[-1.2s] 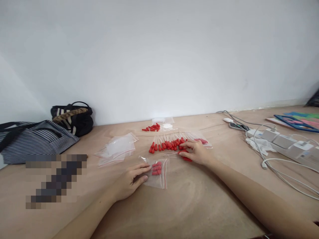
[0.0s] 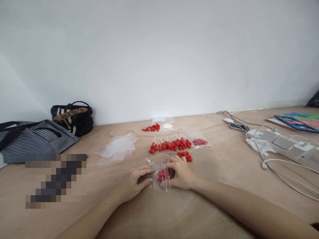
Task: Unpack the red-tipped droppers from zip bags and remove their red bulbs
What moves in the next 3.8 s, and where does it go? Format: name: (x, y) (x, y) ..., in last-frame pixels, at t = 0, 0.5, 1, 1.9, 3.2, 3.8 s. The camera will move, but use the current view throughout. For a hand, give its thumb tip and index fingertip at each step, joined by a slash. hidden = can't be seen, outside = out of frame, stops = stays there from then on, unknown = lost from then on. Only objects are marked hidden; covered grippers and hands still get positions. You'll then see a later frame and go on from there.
clear zip bag: (159, 175) (153, 175) (151, 174) (121, 145) (127, 150) (127, 150)
bunch of red-tipped droppers: (163, 175) (176, 169) (179, 168) (179, 163) (172, 168) (172, 177)
bunch of red-tipped droppers: (184, 156) (184, 156) (184, 156) (184, 156) (177, 160) (176, 173)
left hand: (151, 179)/(156, 171) (144, 177)/(149, 169) (142, 177)/(144, 167) (116, 136)/(114, 135) (165, 173)/(169, 169) (169, 168)/(165, 163)
right hand: (161, 187)/(165, 174) (177, 175)/(177, 171) (176, 173)/(179, 171) (175, 166)/(178, 165) (169, 173)/(174, 164) (168, 169)/(171, 168)

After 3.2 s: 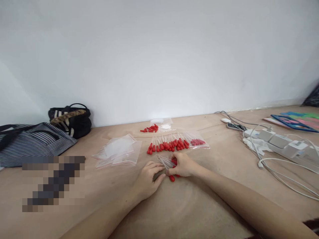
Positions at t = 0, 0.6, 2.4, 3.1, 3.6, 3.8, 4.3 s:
clear zip bag: (195, 140) (195, 140) (195, 140) (193, 139) (195, 138) (195, 138) (188, 136)
bunch of red-tipped droppers: (170, 169) (170, 178) (147, 151) (145, 151) (145, 149) (145, 149) hidden
bunch of red-tipped droppers: (173, 161) (173, 174) (152, 151) (150, 149) (150, 149) (150, 149) hidden
left hand: (163, 175)/(167, 170) (166, 169)/(163, 164) (150, 145)/(147, 142) (147, 158)/(150, 146) (134, 160)/(134, 151) (125, 157)/(130, 152) (134, 164)/(140, 148)

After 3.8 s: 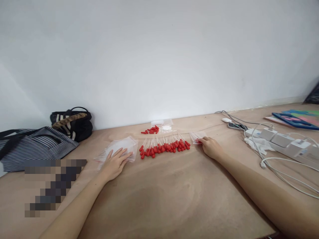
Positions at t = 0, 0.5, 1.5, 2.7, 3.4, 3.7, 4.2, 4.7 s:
clear zip bag: (196, 138) (189, 137) (163, 175) (155, 185) (154, 188) stops
bunch of red-tipped droppers: (198, 141) (196, 140) (165, 177) (164, 178) stops
left hand: (127, 159)/(132, 153) (136, 166)/(141, 150) (167, 184)/(168, 168) (169, 168)/(168, 170) (167, 165)/(168, 172) (169, 169)/(167, 170) (166, 167)/(167, 173) (166, 164)/(168, 171)
right hand: (204, 144)/(198, 141) (204, 141)/(200, 138) (172, 173)/(173, 172) unknown

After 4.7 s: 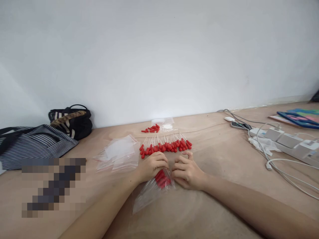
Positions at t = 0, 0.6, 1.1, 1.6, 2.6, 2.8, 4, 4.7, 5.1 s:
clear zip bag: (152, 190) (153, 191) (155, 187) (156, 187) (165, 176) stops
bunch of red-tipped droppers: (163, 180) (165, 182) (166, 181) (166, 181) (169, 178) (169, 176) (182, 170) (194, 171) (204, 166)
left hand: (167, 165)/(169, 171) (170, 168)/(170, 175) (168, 168)/(170, 174) (169, 169)/(170, 176) (162, 189)/(170, 172) (161, 189)/(169, 170) (162, 189)/(165, 168) (160, 188)/(164, 168) (160, 188)/(165, 168)
right hand: (174, 174)/(174, 178) (174, 174)/(175, 178) (174, 172)/(173, 176) (176, 175)/(177, 178) (177, 172)/(176, 176) (174, 172)/(170, 172) (183, 178)/(181, 171) (194, 177)/(193, 173) (199, 166)/(203, 168)

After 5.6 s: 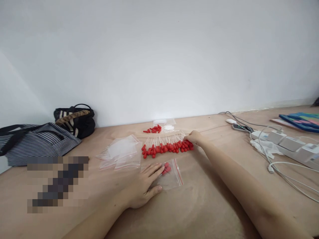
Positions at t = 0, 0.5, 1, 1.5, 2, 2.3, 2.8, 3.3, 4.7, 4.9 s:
clear zip bag: (168, 175) (168, 175) (167, 174) (166, 176) (168, 177) (168, 176) (168, 176) (169, 176) (146, 180) (130, 163)
bunch of red-tipped droppers: (166, 169) (166, 169) (166, 169) (167, 171) (172, 175) (176, 174) (190, 171) (200, 170) (176, 144) (180, 144)
right hand: (185, 140)/(188, 143) (185, 135)/(190, 141) (180, 166)/(180, 167) (170, 180)/(172, 168) (174, 184)/(178, 175) (181, 184)/(180, 173) (188, 181)/(188, 172) (200, 178)/(197, 173) (171, 140)/(174, 140) (181, 142)/(181, 143)

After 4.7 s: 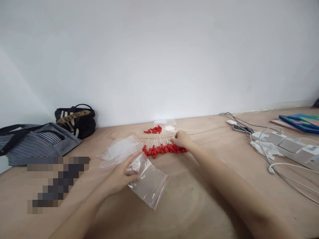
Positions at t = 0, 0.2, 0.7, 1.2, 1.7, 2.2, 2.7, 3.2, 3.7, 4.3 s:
clear zip bag: (148, 181) (131, 164) (127, 152) (121, 155) (116, 158) stops
single dropper with red bulb: hidden hidden hidden hidden (189, 145) (187, 144) (184, 141) (167, 156) (158, 160) (163, 167)
left hand: (141, 176)/(141, 153) (126, 158)/(122, 137) (135, 155)/(135, 148) (140, 155)/(139, 148) (168, 187)/(172, 174) (167, 187)/(172, 173) (166, 186)/(171, 171) (161, 164)/(160, 163) (163, 161)/(163, 165) (164, 169)/(165, 170)
right hand: (172, 140)/(175, 141) (182, 143)/(182, 144) (192, 154)/(190, 154) (189, 158)/(188, 159) (188, 148)/(187, 144) (189, 146)/(186, 146) (191, 145)/(187, 144) (180, 160)/(176, 161) (175, 167)/(170, 168) (176, 165)/(170, 164)

